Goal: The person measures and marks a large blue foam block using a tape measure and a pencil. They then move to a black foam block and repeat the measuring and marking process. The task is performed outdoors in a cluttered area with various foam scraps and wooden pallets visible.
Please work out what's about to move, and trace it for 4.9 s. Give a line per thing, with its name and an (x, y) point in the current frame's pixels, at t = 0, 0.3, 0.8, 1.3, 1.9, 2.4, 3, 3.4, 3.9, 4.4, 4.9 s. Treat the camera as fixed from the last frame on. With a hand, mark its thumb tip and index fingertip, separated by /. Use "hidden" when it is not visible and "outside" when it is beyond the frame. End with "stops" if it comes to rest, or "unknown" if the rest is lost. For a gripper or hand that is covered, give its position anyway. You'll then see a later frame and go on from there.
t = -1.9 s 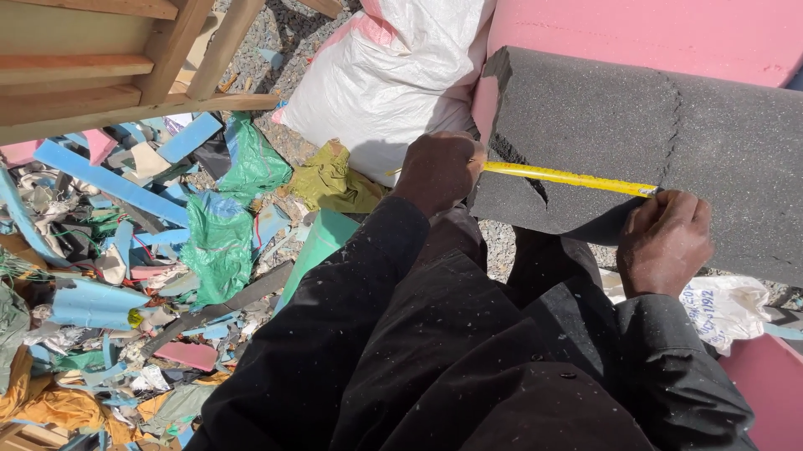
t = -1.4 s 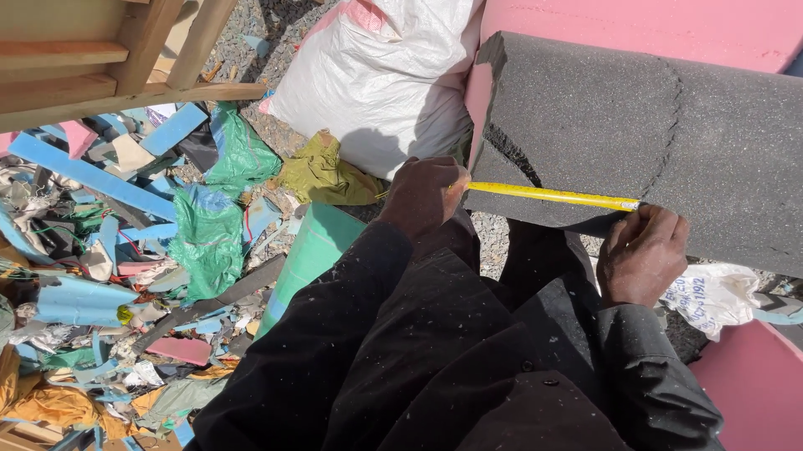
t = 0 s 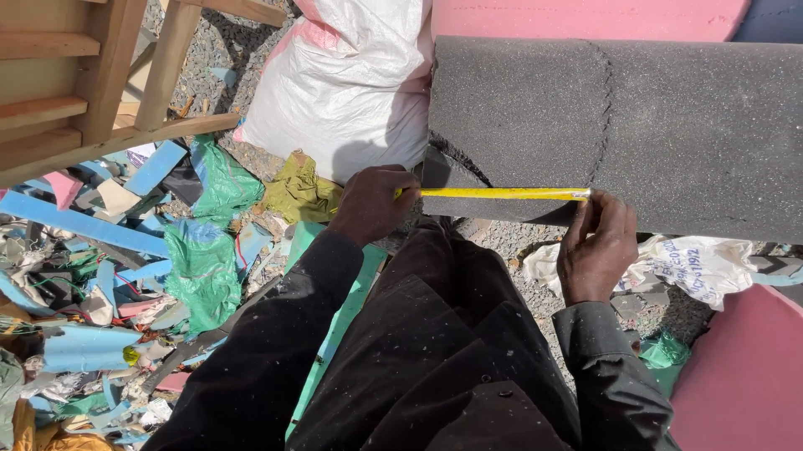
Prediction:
yellow tape measure: (499, 193) (501, 194) (506, 198) (504, 198) (495, 219) (492, 228) (495, 227) (487, 224) (488, 221) (497, 243) (505, 265)
left hand: (415, 184)/(422, 186) (417, 187)/(421, 190) (418, 195)/(422, 194) (417, 196)/(420, 196) (420, 209)/(425, 209) (423, 219)/(427, 218) (424, 223)/(427, 221) (421, 216)/(424, 215) (423, 213)/(423, 215) (420, 212)/(422, 212) (442, 262)/(443, 262)
right hand: (590, 202)/(596, 197) (591, 202)/(593, 194) (591, 209)/(597, 202) (592, 208)/(597, 203) (573, 232)/(578, 228) (562, 242)/(567, 237) (568, 241)/(570, 235) (556, 238)/(561, 232) (549, 233)/(553, 232) (541, 226)/(544, 229) (573, 270)/(582, 264)

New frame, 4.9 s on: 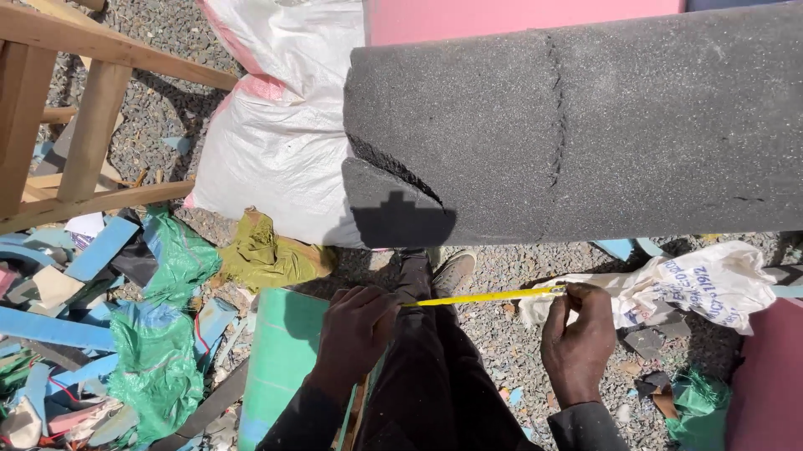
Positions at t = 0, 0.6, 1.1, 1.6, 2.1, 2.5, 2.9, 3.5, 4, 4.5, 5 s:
yellow tape measure: (479, 297) (705, 148) (692, 116) (690, 126) (696, 115) (684, 132) (665, 130) (660, 137) stops
left hand: (397, 301)/(399, 302) (561, 154)/(559, 171) (557, 118)/(556, 140) (560, 116)/(550, 141) (548, 122)/(546, 144) (542, 145)/(546, 145) (539, 143)/(541, 146) (538, 148)/(535, 153) stops
right hand: (566, 294)/(576, 285) outside outside outside outside outside outside outside outside outside outside

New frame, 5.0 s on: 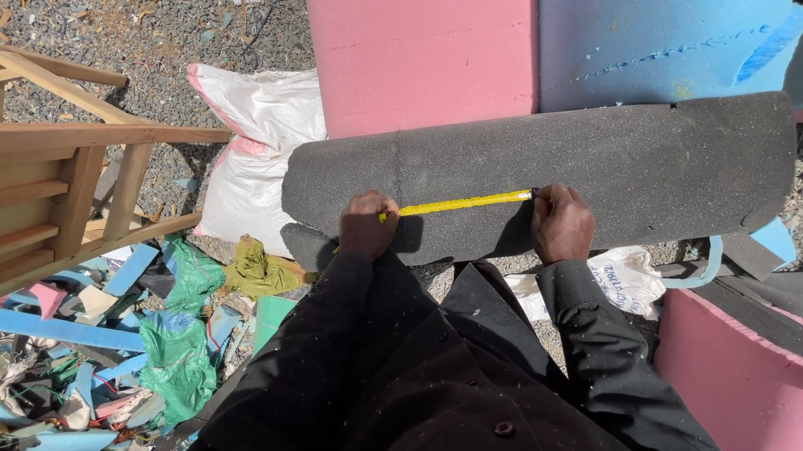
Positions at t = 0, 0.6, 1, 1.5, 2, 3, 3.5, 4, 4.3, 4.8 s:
yellow tape measure: (462, 203) (521, 209) (602, 176) (607, 180) (596, 182) (594, 180) (594, 181) (597, 179) (596, 177) (548, 256)
small razor blade: hidden (589, 234) (639, 223) (680, 193) (672, 176) hidden hidden (635, 261) hidden hidden
left hand: (393, 214)/(390, 216) (452, 214)/(449, 217) (524, 185)/(524, 191) (522, 184)/(526, 196) (522, 191)/(518, 191) (524, 192)/(516, 194) (519, 191)/(516, 193) (519, 193)/(520, 192) (519, 190)/(520, 191) (470, 259)/(467, 262)
right hand: (541, 206)/(541, 202) (593, 243)/(596, 238) (646, 232)/(648, 228) (688, 200)/(682, 198) (677, 186)/(680, 180) (678, 204)/(675, 196) (672, 205)/(672, 196) (642, 275)/(643, 268) (615, 302)/(616, 295) (621, 319)/(622, 313)

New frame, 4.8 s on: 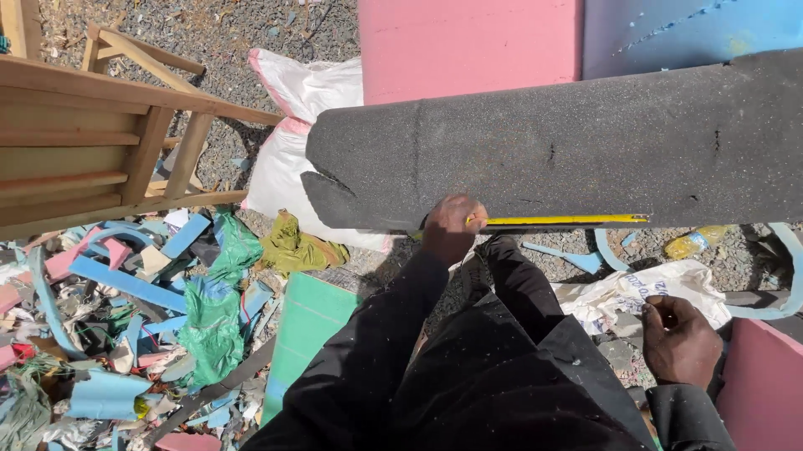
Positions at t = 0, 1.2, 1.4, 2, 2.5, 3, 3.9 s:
yellow tape measure: (562, 219) (484, 209) (481, 209) (479, 210) (478, 213) (481, 214) (483, 224)
small razor blade: hidden (562, 242) (564, 227) (551, 213) (553, 215) (552, 224) (524, 233)
left hand: (477, 217)/(476, 223) (414, 206)/(417, 211) (413, 213)/(411, 216) (413, 213)/(409, 217) (414, 213)/(410, 216) (417, 211)/(413, 214) (417, 226)/(422, 228)
right hand: (649, 305)/(651, 301) (571, 244)/(567, 243) (564, 234)/(563, 230) (554, 221)/(554, 220) (554, 222)/(554, 222) (553, 234)/(552, 235) (531, 238)/(530, 235)

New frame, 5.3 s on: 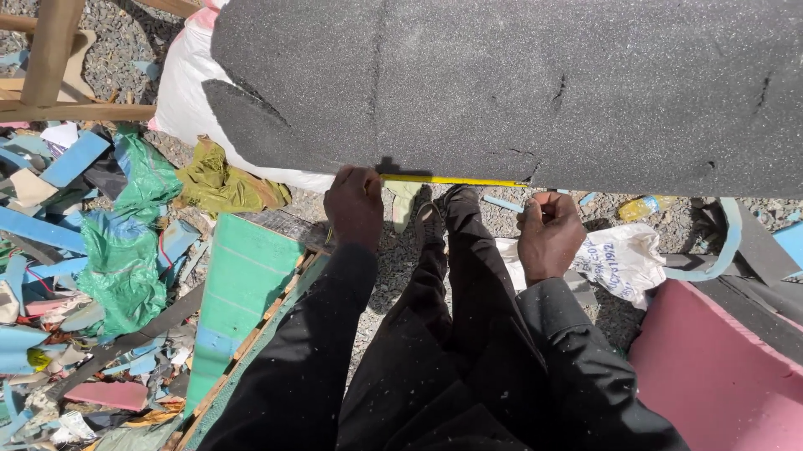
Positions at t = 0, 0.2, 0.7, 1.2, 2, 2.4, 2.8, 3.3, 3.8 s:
yellow tape measure: (452, 180) (451, 181) (458, 184) (471, 184) (439, 190) (474, 191) (643, 166) (635, 166) (634, 164)
left hand: (376, 172)/(374, 181) (374, 173)/(375, 181) (375, 178)/(377, 182) (377, 177)/(376, 182) (365, 203)/(367, 198) (396, 202)/(395, 200) (531, 167)/(525, 171) (541, 152)/(529, 160) (533, 156)/(530, 161)
right hand: (534, 202)/(535, 200) (535, 202)/(536, 201) (532, 205)/(533, 204) (526, 191)/(527, 193) (533, 197)/(533, 198) (539, 230)/(538, 231) (601, 276)/(597, 278) (657, 296)/(653, 298) (723, 217)/(723, 217)

